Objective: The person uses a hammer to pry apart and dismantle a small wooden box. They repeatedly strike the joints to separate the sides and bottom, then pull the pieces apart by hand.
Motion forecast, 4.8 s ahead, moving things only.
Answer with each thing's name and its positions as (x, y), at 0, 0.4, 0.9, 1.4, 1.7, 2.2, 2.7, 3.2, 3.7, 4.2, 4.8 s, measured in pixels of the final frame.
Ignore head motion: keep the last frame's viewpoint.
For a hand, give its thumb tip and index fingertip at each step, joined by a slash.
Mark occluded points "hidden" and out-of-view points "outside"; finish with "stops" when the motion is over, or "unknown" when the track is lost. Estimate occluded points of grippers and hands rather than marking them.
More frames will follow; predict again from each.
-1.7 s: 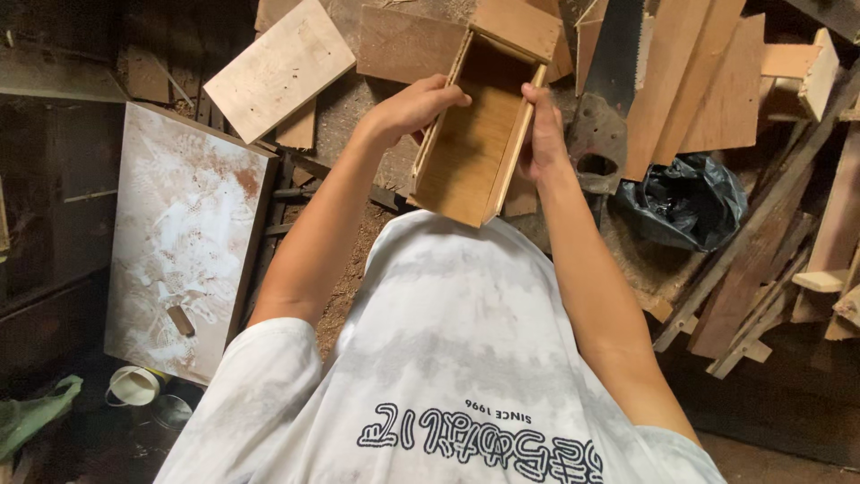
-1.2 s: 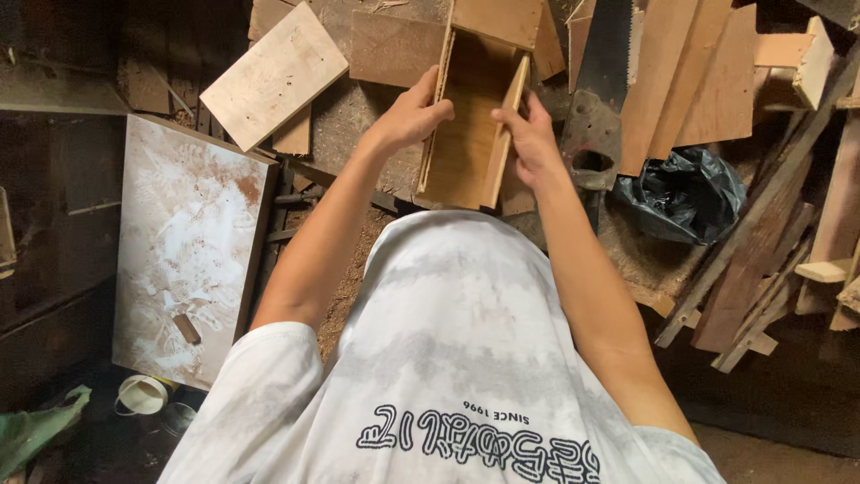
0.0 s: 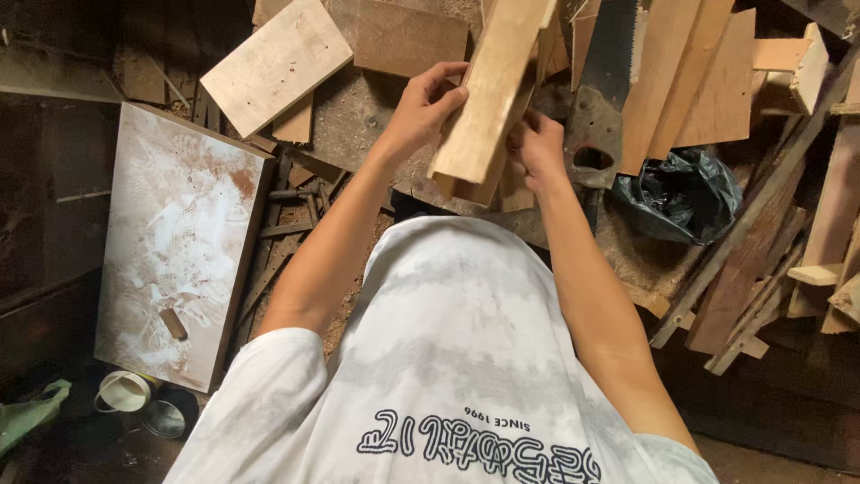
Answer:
small wooden box: (494, 97) (483, 98) (481, 101) (466, 93) (453, 81) (448, 92) (444, 84) (456, 81) (441, 91) (441, 83) (445, 83)
hand saw: (606, 74) (606, 74) (606, 74) (606, 74) (606, 74) (597, 66) (595, 69) (615, 13) (577, 11) stops
black-handled claw hammer: (591, 212) (591, 212) (591, 212) (591, 212) (591, 212) (591, 212) (591, 212) (591, 212) (591, 212) (591, 212) (590, 159)
left hand: (464, 93)/(468, 70) (450, 99)/(436, 85) (456, 57)/(439, 29) (459, 79)/(450, 47) (487, 94)/(469, 90) (482, 109)/(476, 84) (475, 104)/(475, 88) (480, 106)/(475, 97) (481, 100)/(472, 100) (482, 103)/(478, 94) (432, 64)/(438, 59)
right hand: (512, 120)/(509, 110) (498, 125)/(500, 114) (486, 138)/(489, 129) (496, 119)/(499, 101) (532, 120)/(556, 102) (527, 127)/(553, 98) (562, 150)/(595, 140) (594, 78)/(618, 60) (519, 100)/(532, 82) (562, 156)/(592, 135) (566, 174)/(588, 165)

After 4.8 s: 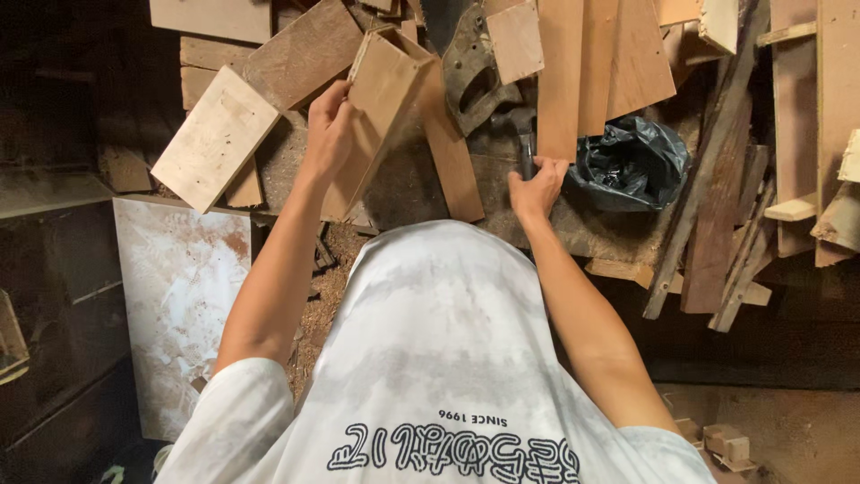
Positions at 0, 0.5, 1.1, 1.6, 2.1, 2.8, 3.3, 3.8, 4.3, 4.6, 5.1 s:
small wooden box: (371, 118) (388, 125) (363, 155) (360, 182) (338, 168) (354, 149) (351, 127) (357, 137) (369, 111) (376, 124) (364, 144)
black-handled claw hammer: (528, 159) (517, 152) (514, 160) (505, 167) (500, 163) (504, 170) (490, 182) (490, 181) (490, 170) (492, 159) (496, 161)
left hand: (353, 105)/(361, 97) (375, 114)/(365, 134) (420, 114)/(390, 82) (407, 188)/(394, 151) (385, 176)/(386, 112) (380, 169)/(360, 81) (313, 93)/(345, 87) (332, 82)/(349, 89) (378, 125)/(327, 49) (412, 164)/(363, 69) (416, 176)/(393, 79)
right hand: (516, 174)/(535, 162) (510, 163)/(520, 167) (499, 166)/(498, 159) (492, 170)/(495, 167) (491, 171)/(493, 166) (497, 181)/(500, 172) (492, 191)/(503, 181) (490, 188)/(501, 186) (486, 178)/(491, 180) (486, 162)/(493, 169) (492, 169)/(498, 161)

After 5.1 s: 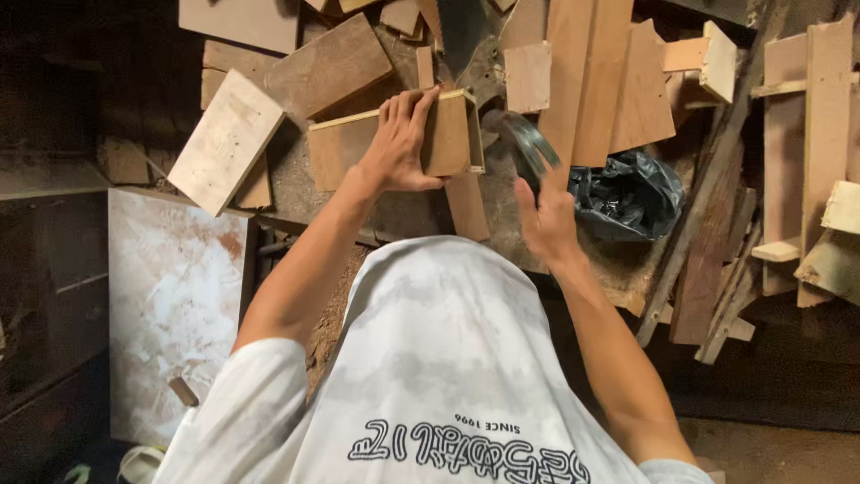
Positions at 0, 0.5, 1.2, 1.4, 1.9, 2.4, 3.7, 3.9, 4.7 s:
small wooden box: (395, 142) (397, 141) (387, 143) (381, 151) (355, 164) (356, 149) (360, 164) (360, 152) (368, 167)
black-handled claw hammer: (536, 172) (529, 191) (541, 170) (530, 168) (526, 175) (516, 158) (478, 198) (515, 202) (541, 178)
left hand: (442, 180)/(433, 82) (440, 181)/(430, 88) (436, 184)/(435, 99) (428, 188)/(454, 115) (452, 147)/(435, 150) (431, 117)/(415, 128) (431, 137)/(414, 140) (415, 123)/(406, 127) (419, 143)/(400, 132)
right hand: (520, 181)/(526, 173) (506, 191)/(516, 187) (518, 185)/(531, 207) (518, 182)/(524, 171) (513, 180)/(520, 173) (505, 184)/(512, 176) (483, 208)/(493, 207) (492, 214)/(497, 214) (536, 194)/(527, 208)

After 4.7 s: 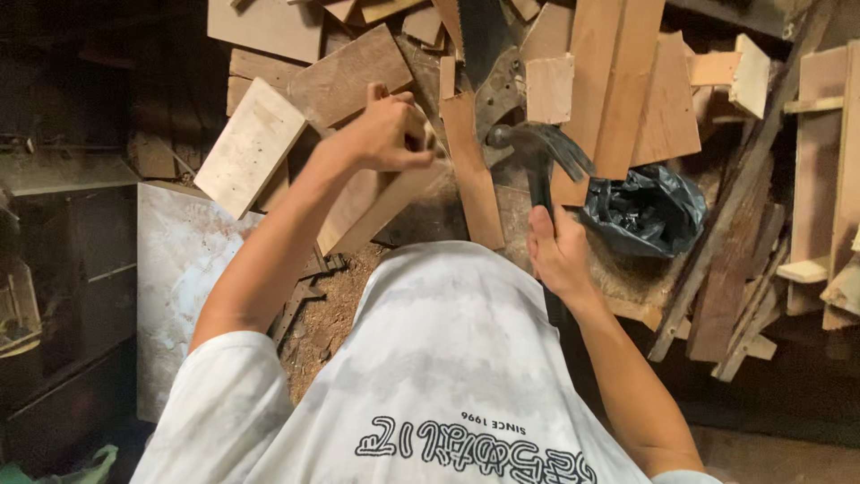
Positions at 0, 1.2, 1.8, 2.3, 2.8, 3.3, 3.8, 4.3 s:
small wooden box: (374, 186) (414, 171) (413, 173) (408, 174) (411, 176) (414, 178) (405, 134) (410, 135)
black-handled claw hammer: (540, 195) (514, 140) (515, 159) (516, 139) (511, 138) (532, 166) (527, 190) (514, 194)
left hand: (423, 162)/(405, 152) (444, 104)/(417, 120) (447, 107)/(421, 123) (443, 95)/(423, 114) (444, 105)/(420, 127) (448, 109)/(430, 127) (420, 53)/(407, 53) (428, 145)/(409, 86)
right hand: (535, 211)/(527, 224) (503, 151)/(517, 157) (509, 162)/(506, 177) (505, 151)/(522, 149) (502, 152)/(507, 150) (510, 160)/(517, 166) (506, 197)/(515, 193) (502, 196)/(511, 192)

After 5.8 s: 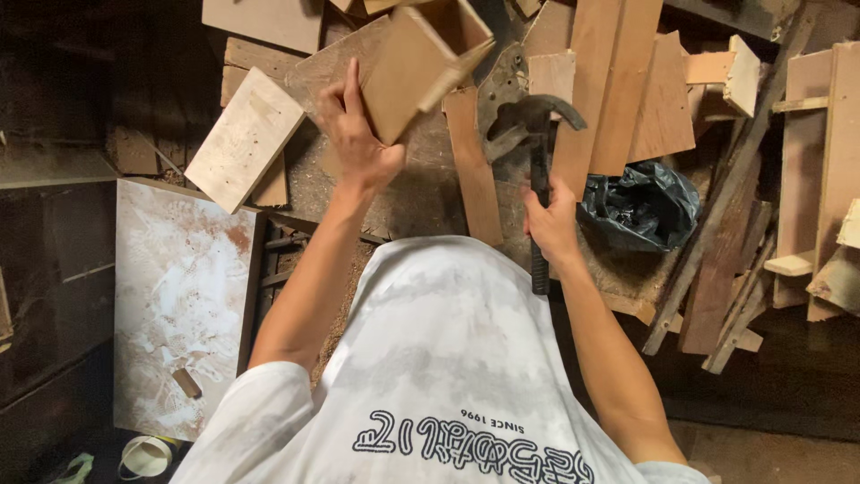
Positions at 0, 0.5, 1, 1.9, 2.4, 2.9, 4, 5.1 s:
small wooden box: (419, 67) (406, 126) (399, 131) (387, 143) (383, 147) (388, 150) (396, 169) (366, 148)
black-handled claw hammer: (539, 172) (545, 180) (538, 167) (531, 189) (522, 194) (526, 183) (526, 198) (529, 167)
left hand: (396, 131)/(357, 72) (439, 172)/(414, 114) (444, 165)/(423, 64) (440, 197)/(449, 85) (432, 186)/(439, 87) (431, 200)/(447, 94) (421, 193)/(427, 94) (409, 127)/(406, 123)
right hand: (522, 186)/(525, 182) (528, 186)/(531, 185) (527, 183)/(532, 182) (529, 208)/(544, 209) (526, 209)/(543, 214) (534, 207)/(547, 207) (524, 212)/(539, 209) (532, 199)/(543, 195)

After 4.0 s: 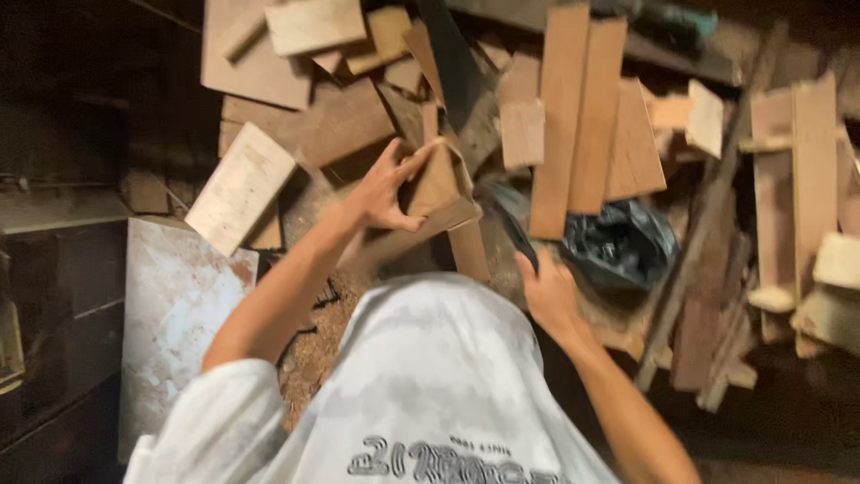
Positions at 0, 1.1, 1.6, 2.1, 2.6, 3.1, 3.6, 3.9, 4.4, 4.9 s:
small wooden box: (400, 208) (374, 190) (402, 204) (414, 225) (413, 214) stops
black-handled claw hammer: (519, 239) (521, 210) (553, 214) (557, 236) (537, 235) (525, 205) (517, 203) (514, 204) (516, 187) (519, 203)
left hand: (423, 231)/(431, 145) (414, 172)/(411, 170) (434, 184)/(425, 182) (436, 185)/(435, 185) (427, 154)/(413, 153) (426, 132)/(420, 147) (426, 135)/(422, 160) (428, 133)/(424, 160) (440, 142)/(426, 162) (432, 126)/(421, 151)
right hand: (517, 252)/(531, 250) (524, 238)/(534, 235) (534, 247)/(551, 230) (542, 260)/(552, 247) (526, 257)/(534, 242) (515, 223)/(528, 209) (509, 228)/(519, 211) (506, 231)/(520, 224) (526, 220)/(531, 207) (506, 225)/(517, 222)

